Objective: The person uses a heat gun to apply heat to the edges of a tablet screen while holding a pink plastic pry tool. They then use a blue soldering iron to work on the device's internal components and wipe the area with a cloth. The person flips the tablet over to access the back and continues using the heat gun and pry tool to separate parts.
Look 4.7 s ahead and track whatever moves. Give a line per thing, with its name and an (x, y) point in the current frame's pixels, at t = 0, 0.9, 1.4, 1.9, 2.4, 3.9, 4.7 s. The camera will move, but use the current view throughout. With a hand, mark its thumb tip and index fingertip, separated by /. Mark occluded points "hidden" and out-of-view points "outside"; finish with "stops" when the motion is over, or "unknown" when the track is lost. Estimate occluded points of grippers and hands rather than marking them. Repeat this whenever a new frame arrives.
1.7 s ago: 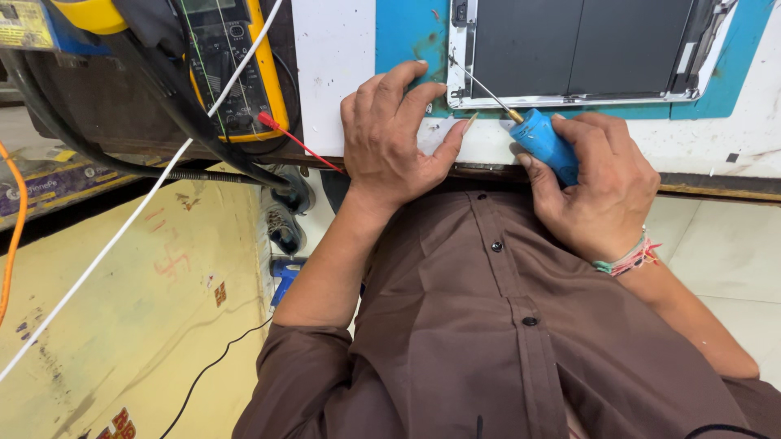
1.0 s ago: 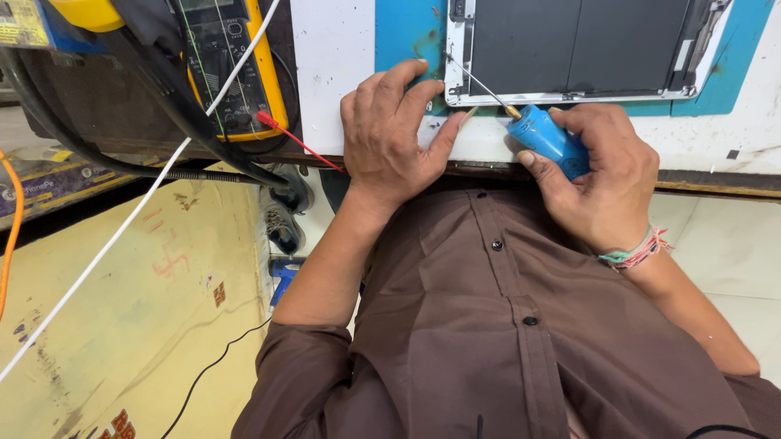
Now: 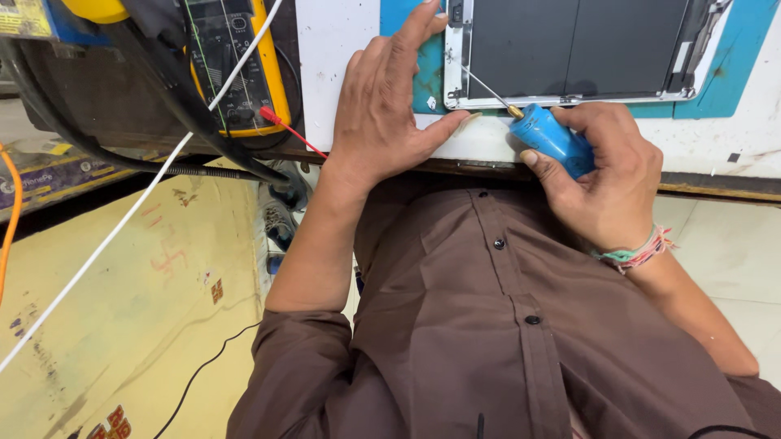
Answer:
blue-handled tool with thin metal tip: (548, 137) (544, 135) (542, 134) (544, 128) (542, 126) (543, 117) (545, 134)
right hand: (528, 149)/(563, 124) (530, 149)/(559, 117) (530, 150)/(560, 117) (536, 144)/(559, 108) (536, 146)/(556, 111) (541, 141)/(560, 105) (541, 152)/(560, 118)

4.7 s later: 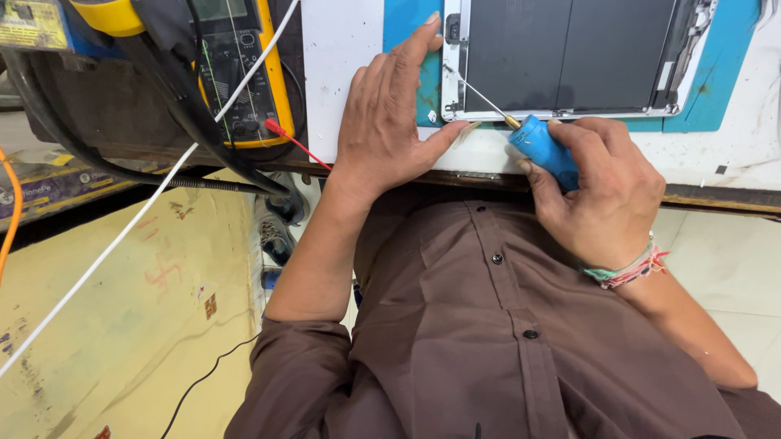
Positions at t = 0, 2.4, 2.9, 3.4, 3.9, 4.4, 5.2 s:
blue-handled tool with thin metal tip: (541, 148) (775, 201) (677, 140) (570, 186) (551, 186) (588, 168) (611, 112)
stained yellowish cloth: hidden hidden (727, 39) (564, 111) (427, 20) (378, 40) (378, 40)
left hand: (466, 127)/(427, 18) outside (683, 11)/outside (542, 107)/(529, 34) (399, 26)/outside (384, 71)/(385, 25) (479, 142)/(468, 85)
right hand: (537, 165)/(555, 133) outside (690, 156)/(690, 113) (592, 191)/(567, 155) (557, 213)/(554, 167) (574, 184)/(600, 144) (632, 133)/(617, 93)

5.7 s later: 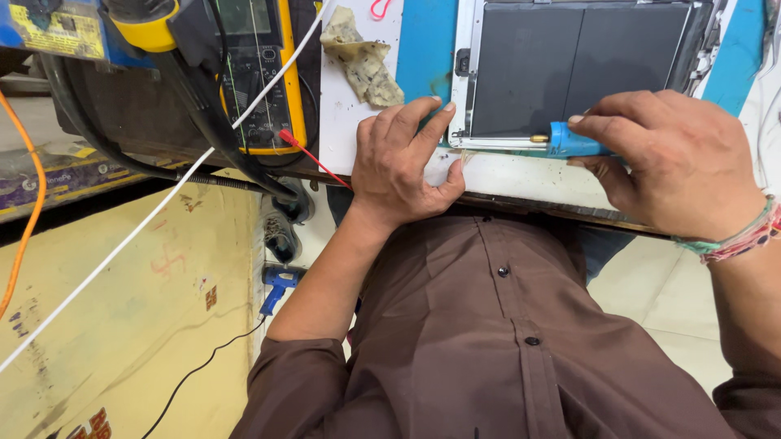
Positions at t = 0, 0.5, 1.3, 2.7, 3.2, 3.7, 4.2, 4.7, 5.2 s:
blue-handled tool with thin metal tip: (571, 140) (567, 138) (567, 141) (574, 119) (575, 123) (576, 127) (567, 171) (554, 187) (549, 188)
right hand: (584, 159)/(577, 124) (580, 158)/(572, 124) (590, 160)/(576, 129) (614, 131)/(581, 102) (610, 134)/(580, 107) (606, 141)/(583, 111) (575, 190)/(577, 155) (546, 206)/(564, 172) (538, 204)/(557, 172)

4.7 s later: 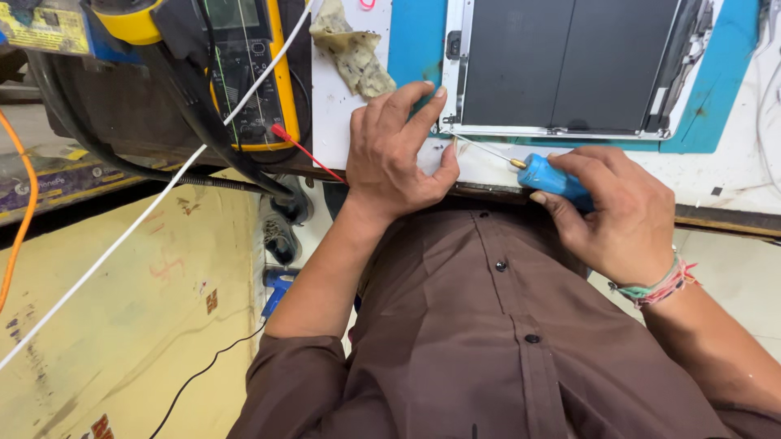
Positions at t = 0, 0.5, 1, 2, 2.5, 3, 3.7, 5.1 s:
blue-handled tool with thin metal tip: (548, 179) (543, 180) (537, 178) (510, 182) (508, 198) (572, 193) (696, 146) (538, 60)
stained yellowish cloth: (351, 52) (351, 52) (351, 52) (452, 114) (436, 127) (339, 71) (329, 76) (329, 76)
left hand: (448, 150)/(441, 96) (446, 153)/(441, 93) (444, 155)/(439, 93) (418, 130)/(436, 108) (412, 139)/(421, 127) (343, 75)/(322, 73) (456, 95)/(434, 57) (480, 139)/(436, 52)
right hand: (540, 198)/(557, 164) (532, 197)/(550, 164) (525, 191)/(549, 162) (499, 197)/(525, 161) (496, 222)/(509, 181) (557, 213)/(579, 179) (667, 158)/(719, 142) (531, 92)/(553, 43)

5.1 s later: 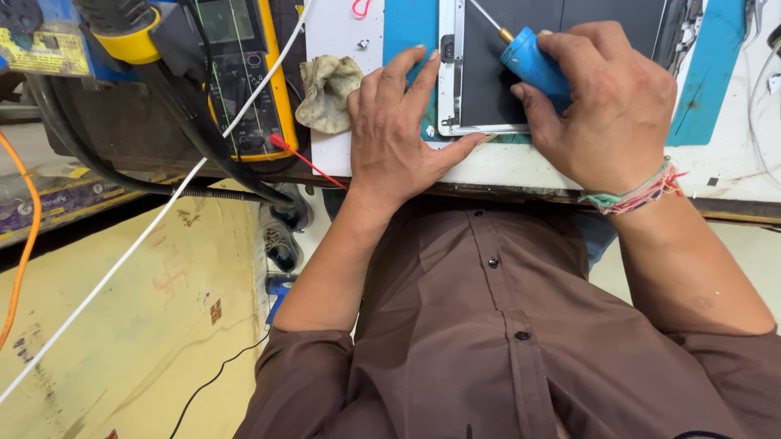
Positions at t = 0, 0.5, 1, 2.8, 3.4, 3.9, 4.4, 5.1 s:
blue-handled tool with thin metal tip: (532, 65) (539, 139) (555, 160) (769, 117) stops
opened tablet with exposed battery: (564, 24) (564, 24) (564, 24) (596, 46) (676, 74) outside outside outside
left hand: (479, 142)/(432, 58) (479, 141)/(434, 59) (476, 144)/(433, 58) (527, 51)/outside outside/(548, 1) outside outside outside
right hand: (527, 95)/(547, 47) (536, 160)/(546, 119) (566, 180)/(556, 143) (567, 175)/(563, 138) (614, 146)/(601, 119) (652, 30)/(653, 48) (676, 24)/(692, 5) (422, 173)/(425, 101)

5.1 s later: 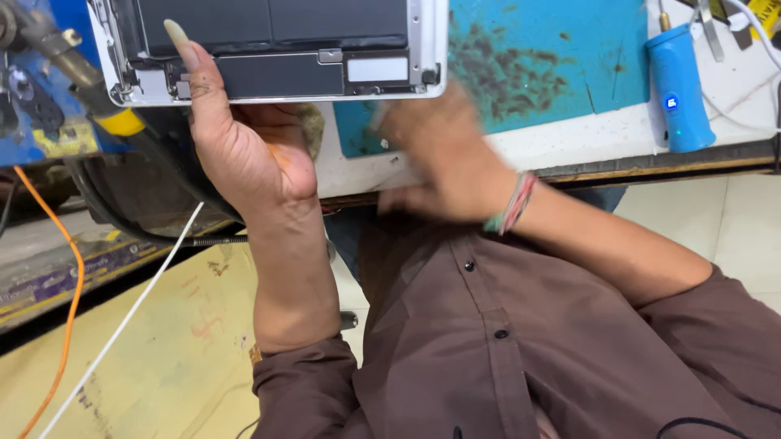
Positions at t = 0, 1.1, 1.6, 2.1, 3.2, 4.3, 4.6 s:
opened tablet with exposed battery: (271, 39) (464, 30) (471, 68) stops
small pink pry tool: hidden hidden hidden hidden (438, 121) (453, 152) (444, 163)
left hand: (185, 52)/(203, 22) (383, 74)/(400, 50) (477, 125)/(503, 117) (545, 143)/(567, 147) (459, 173)/(446, 135) (435, 163)/(424, 141) (420, 165)/(417, 156)
right hand: (392, 188)/(381, 122) (573, 124)/(565, 122) unknown

